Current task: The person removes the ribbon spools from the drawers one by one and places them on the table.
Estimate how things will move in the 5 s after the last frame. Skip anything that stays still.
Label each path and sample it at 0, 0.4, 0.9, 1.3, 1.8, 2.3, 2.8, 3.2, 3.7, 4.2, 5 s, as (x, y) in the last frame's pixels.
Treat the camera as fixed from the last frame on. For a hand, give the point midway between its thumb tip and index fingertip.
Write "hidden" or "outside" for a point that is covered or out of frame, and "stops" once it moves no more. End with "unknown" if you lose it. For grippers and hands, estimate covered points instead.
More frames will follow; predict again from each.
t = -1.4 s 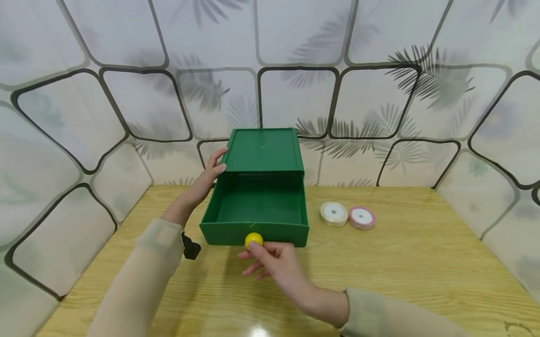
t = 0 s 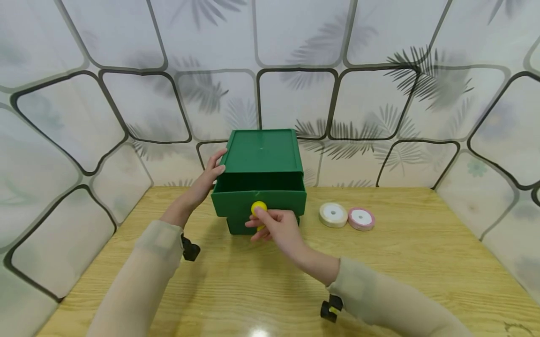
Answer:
green top drawer with yellow knob: (259, 199) (260, 191) (261, 185) stops
green middle drawer with yellow knob: hidden (262, 208) (262, 208) (262, 208) (262, 208) (262, 208) (262, 208) (261, 208) (261, 211) (260, 218) (258, 236)
right hand: (251, 214) (253, 202) (253, 194) (253, 192) (253, 191) (256, 206) (258, 218) (257, 212) (257, 216) (255, 228) (253, 252)

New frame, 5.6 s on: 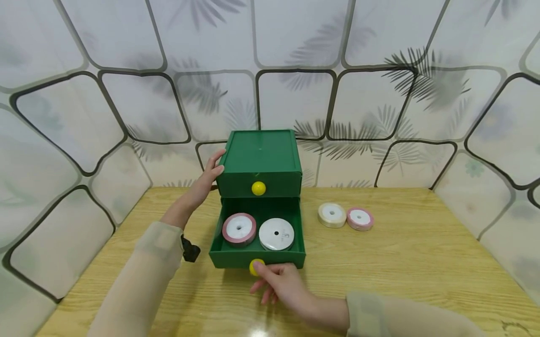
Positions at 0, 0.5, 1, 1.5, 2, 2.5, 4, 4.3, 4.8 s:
right hand: (252, 268) (250, 278) (244, 271) (245, 230) (249, 212) (242, 230) (235, 235) (237, 235) (240, 227)

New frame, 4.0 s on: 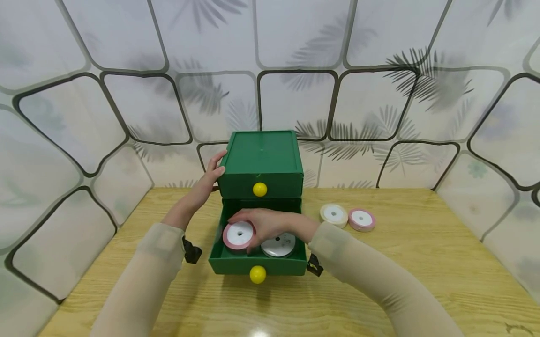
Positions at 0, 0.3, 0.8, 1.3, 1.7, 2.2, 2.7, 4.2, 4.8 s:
pink ribbon spool: (240, 234) (242, 234) (245, 227) (253, 226) (273, 220) (305, 216) (332, 219) (339, 236) (340, 241)
right hand: (237, 236) (238, 235) (241, 228) (248, 228) (267, 222) (299, 219) (327, 220) (335, 236) (335, 241)

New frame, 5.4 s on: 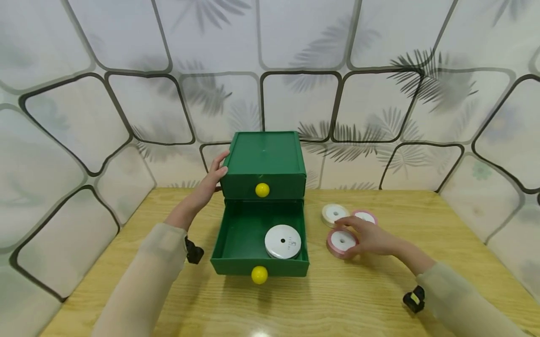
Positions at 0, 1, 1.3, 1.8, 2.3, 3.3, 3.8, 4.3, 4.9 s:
large white ribbon spool: (283, 242) (283, 242) (283, 242) (283, 242) (283, 242) (281, 241) (277, 239) (275, 235) (276, 224)
right hand: (338, 238) (314, 211) (301, 212) (286, 220) (278, 234) (278, 244) (274, 241) (272, 237) (271, 227)

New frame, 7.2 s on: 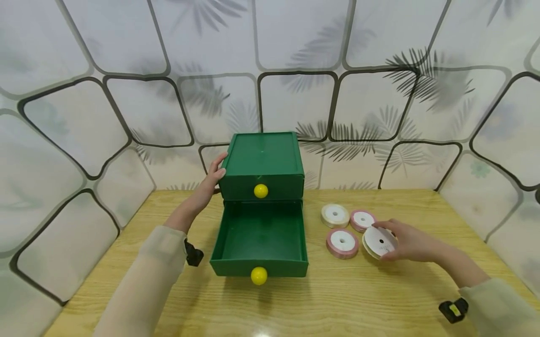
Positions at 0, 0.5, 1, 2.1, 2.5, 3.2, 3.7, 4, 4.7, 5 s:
right hand: (374, 243) (372, 247) (370, 247) (353, 236) (326, 257) (292, 286) (267, 289) (257, 288) (250, 278) (250, 278)

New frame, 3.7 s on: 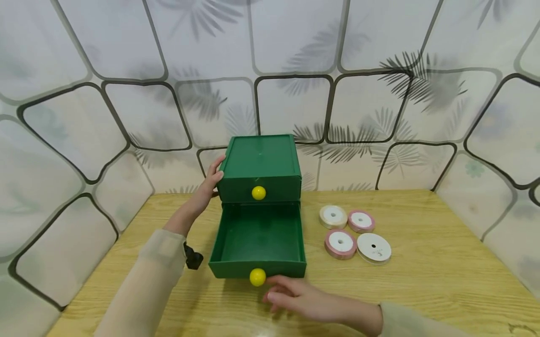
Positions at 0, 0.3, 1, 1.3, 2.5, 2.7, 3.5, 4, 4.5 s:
green middle drawer with yellow knob: (257, 259) (257, 259) (258, 259) (257, 256) (262, 223) (261, 219) (262, 212) stops
right hand: (265, 290) (256, 290) (249, 279) (249, 280) (256, 237) (256, 231) (252, 227) (255, 241) (258, 237)

